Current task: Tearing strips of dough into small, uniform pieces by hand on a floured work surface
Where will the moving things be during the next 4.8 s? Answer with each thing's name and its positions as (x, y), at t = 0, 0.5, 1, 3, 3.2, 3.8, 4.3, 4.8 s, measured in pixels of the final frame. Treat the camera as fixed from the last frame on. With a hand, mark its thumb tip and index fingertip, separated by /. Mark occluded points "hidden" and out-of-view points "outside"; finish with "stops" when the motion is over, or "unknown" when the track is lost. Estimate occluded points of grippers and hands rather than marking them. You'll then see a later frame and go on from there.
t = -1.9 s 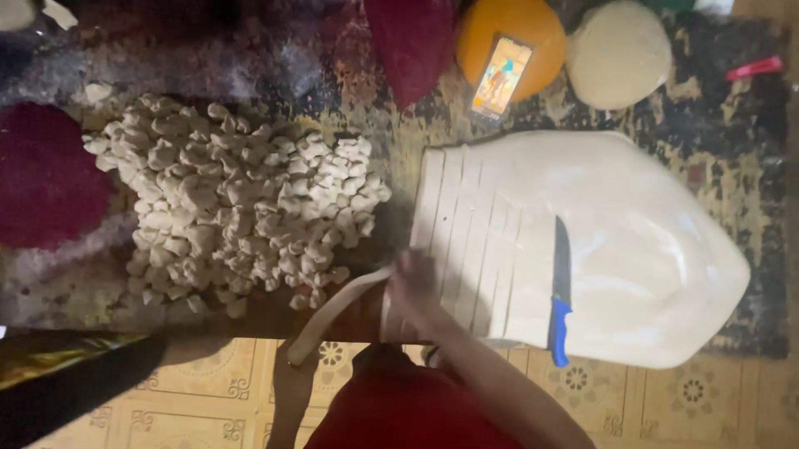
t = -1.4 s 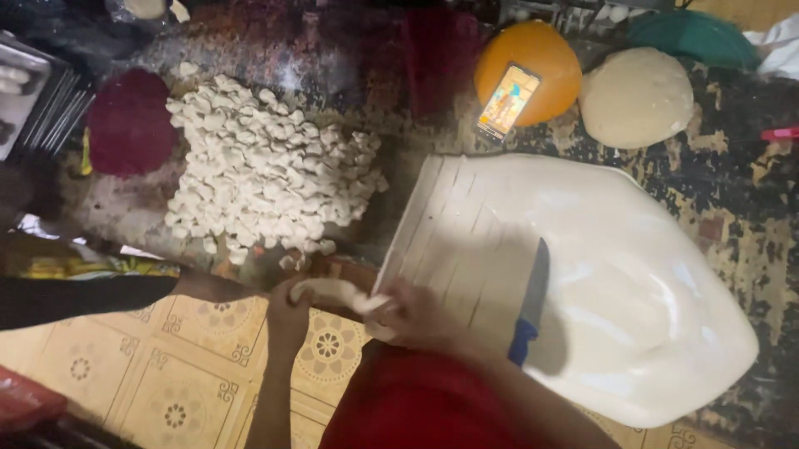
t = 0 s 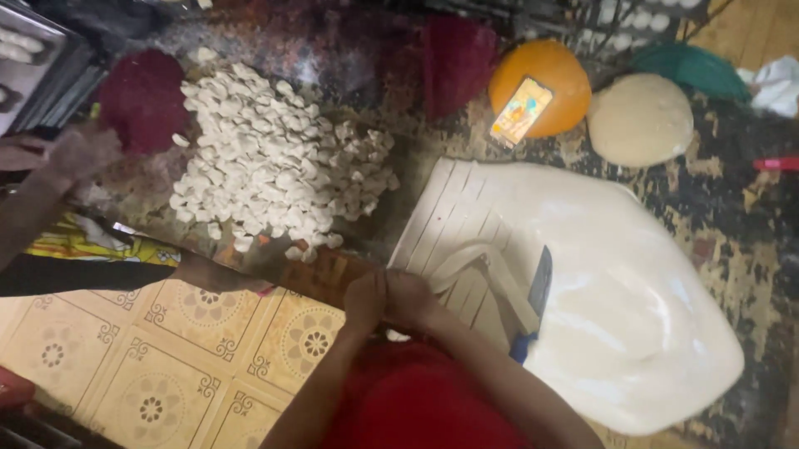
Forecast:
long dough strip: (478, 251) (484, 255) (478, 258) (480, 265) (478, 271) (478, 278) (482, 278) (472, 287)
left hand: (383, 289)/(376, 281) (379, 244)/(360, 222) (376, 256)/(370, 272) (396, 277)/(391, 286) (388, 271)/(381, 285) (391, 282)/(386, 284) (387, 254)/(368, 227) (375, 247)/(366, 262)
right hand: (378, 296)/(383, 291) (390, 253)/(389, 253) (380, 299)/(389, 299) (398, 291)/(394, 272) (390, 296)/(396, 294) (387, 291)/(391, 279) (388, 256)/(397, 248) (382, 287)/(386, 301)

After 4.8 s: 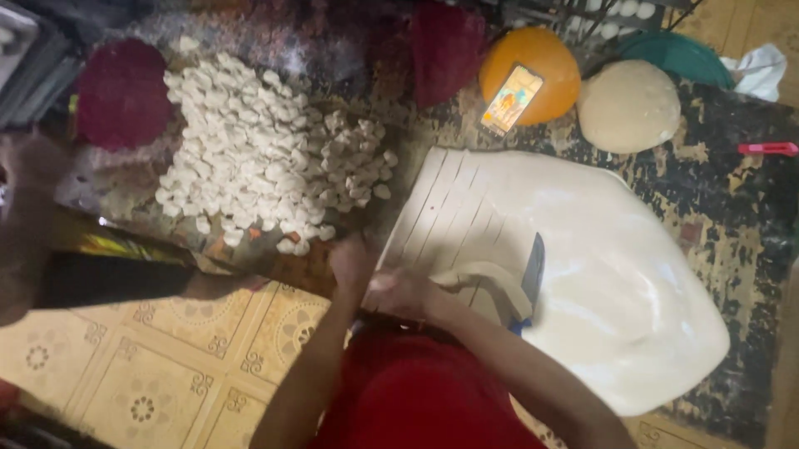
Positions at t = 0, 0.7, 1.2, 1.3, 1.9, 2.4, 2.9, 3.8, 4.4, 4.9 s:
long dough strip: (468, 271) (468, 275) (469, 283) (469, 283) (471, 293) (476, 295) (464, 293) (465, 289) (456, 288) (403, 270)
left hand: (369, 234)/(360, 249) (375, 243)/(369, 258) (395, 275)/(386, 280) (387, 261)/(380, 272) (396, 275)/(391, 272) (379, 237)/(362, 211) (372, 236)/(366, 238) (372, 215)/(353, 200) (389, 248)/(383, 262) (397, 261)/(397, 269)
right hand: (377, 273)/(382, 287) (392, 283)/(397, 284) (399, 280)/(397, 271) (393, 281)/(397, 283) (394, 277)/(398, 264) (385, 259)/(390, 260) (393, 272)/(390, 274) (390, 239)/(395, 263) (407, 279)/(405, 284) (402, 275)/(395, 260)

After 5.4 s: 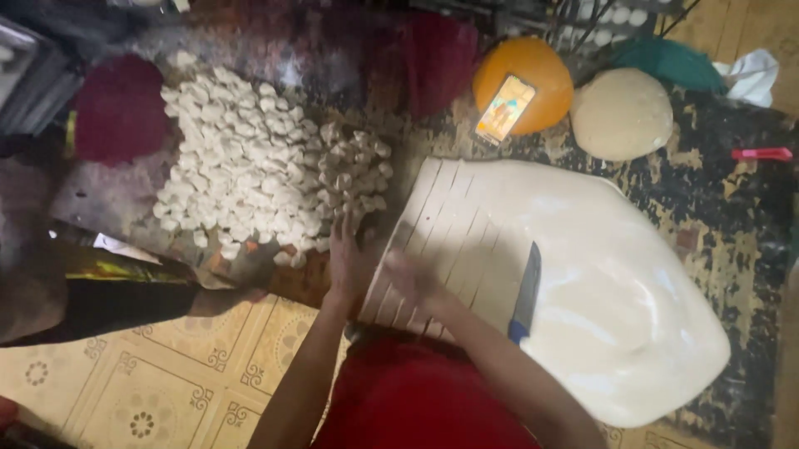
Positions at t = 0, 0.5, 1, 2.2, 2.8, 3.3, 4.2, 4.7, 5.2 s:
long dough strip: (397, 264) (389, 279) (385, 275) (367, 285) (384, 282) (384, 272) (387, 279) (343, 327) hidden
left hand: (374, 228)/(359, 217) (382, 259)/(375, 274) (385, 270)/(384, 272) (353, 227)/(342, 225) (379, 267)/(368, 279) (382, 279)/(377, 281) (383, 280)/(376, 288) (349, 232)/(328, 227) (386, 260)/(380, 255)
right hand: (390, 261)/(391, 254) (390, 286)/(395, 288) (385, 286)/(387, 266) (368, 292)/(363, 275) (382, 300)/(388, 282) (381, 284)/(383, 268) (395, 293)/(390, 275) (358, 310)/(365, 308) (422, 289)/(426, 297)

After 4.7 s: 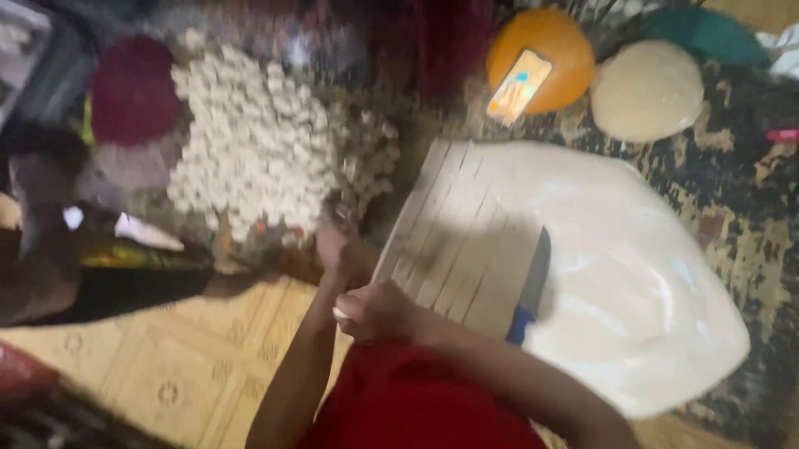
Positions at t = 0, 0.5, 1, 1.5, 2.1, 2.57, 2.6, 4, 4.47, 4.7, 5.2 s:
long dough strip: (407, 212) (407, 212) (402, 209) (337, 241) (331, 262) (480, 246) (479, 242) (475, 245) stops
left hand: (350, 218)/(329, 213) (388, 247)/(382, 243) (432, 129)/(429, 117) (297, 223)/(296, 205) (305, 266)/(292, 255) (391, 282)/(393, 295) (392, 282)/(393, 295) (366, 260)/(344, 234) (362, 262)/(364, 281) (354, 245)/(338, 233) (363, 263)/(359, 279)
right hand: (356, 297)/(364, 294) (423, 277)/(427, 285) (391, 271)/(396, 264) (375, 235)/(388, 226) (363, 284)/(369, 272) (428, 304)/(422, 298) (414, 308)/(412, 300) (361, 272)/(361, 266) (380, 300)/(385, 298) (376, 288)/(383, 287) (376, 310)/(382, 294)

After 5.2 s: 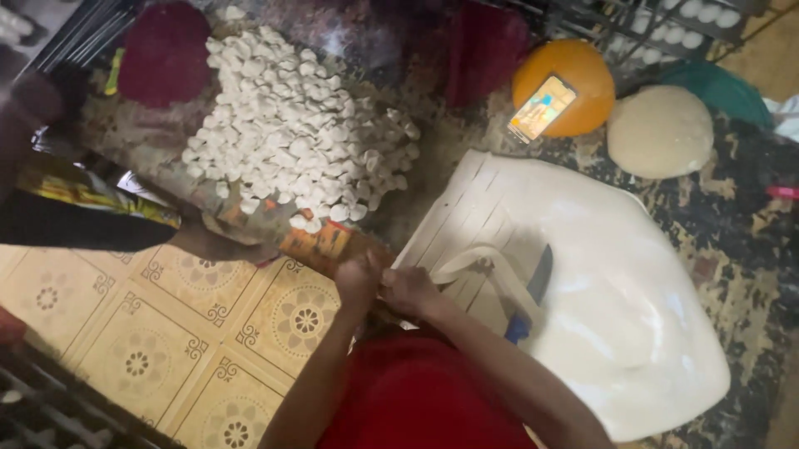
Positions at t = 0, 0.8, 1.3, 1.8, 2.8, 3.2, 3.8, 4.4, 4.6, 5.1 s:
long dough strip: (482, 253) (481, 256) (485, 265) (482, 272) (482, 286) (485, 287) (488, 300) (469, 296) (467, 291) (470, 284)
left hand: (374, 252)/(367, 269) (362, 227)/(356, 238) (382, 256)/(377, 276) (398, 287)/(381, 251) (384, 251)/(377, 271) (397, 290)/(388, 257) (384, 257)/(364, 228) (370, 227)/(358, 227) (387, 259)/(383, 247) (401, 274)/(397, 274)
right hand: (381, 300)/(389, 286) (380, 290)/(382, 290) (379, 281)/(390, 279) (379, 279)/(385, 263) (386, 276)/(393, 290) (397, 273)/(386, 267) (389, 291)/(392, 279) (373, 306)/(372, 283) (388, 263)/(390, 265) (399, 290)/(406, 265)

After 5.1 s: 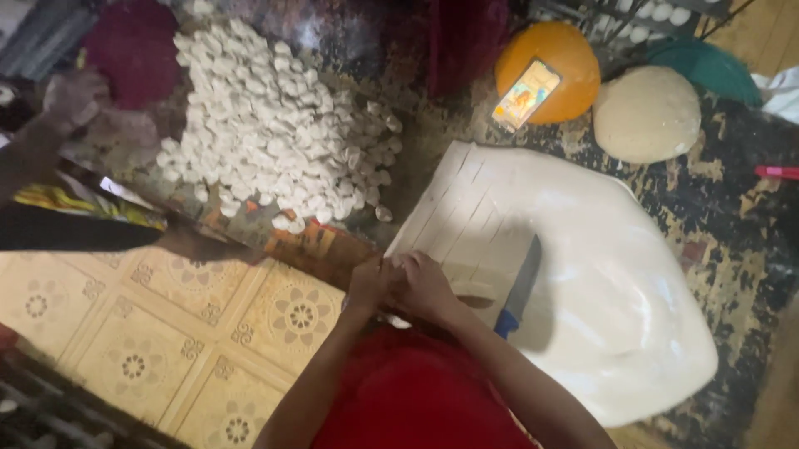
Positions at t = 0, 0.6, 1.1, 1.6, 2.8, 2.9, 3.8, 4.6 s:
long dough strip: (457, 277) (459, 287) (447, 284) (436, 283) (421, 278) (390, 244) (382, 258) (389, 264)
left hand: (388, 271)/(385, 270) (374, 252)/(374, 239) (360, 229)/(357, 237) (378, 262)/(373, 271) (370, 235)/(359, 243) (376, 240)/(354, 216) (390, 255)/(383, 244) (388, 271)/(387, 266)
right hand: (385, 291)/(390, 264) (380, 251)/(383, 254) (380, 285)/(375, 280) (375, 285)/(379, 261) (385, 292)/(383, 289) (375, 257)/(379, 250) (380, 265)/(378, 245) (375, 280)/(379, 267)

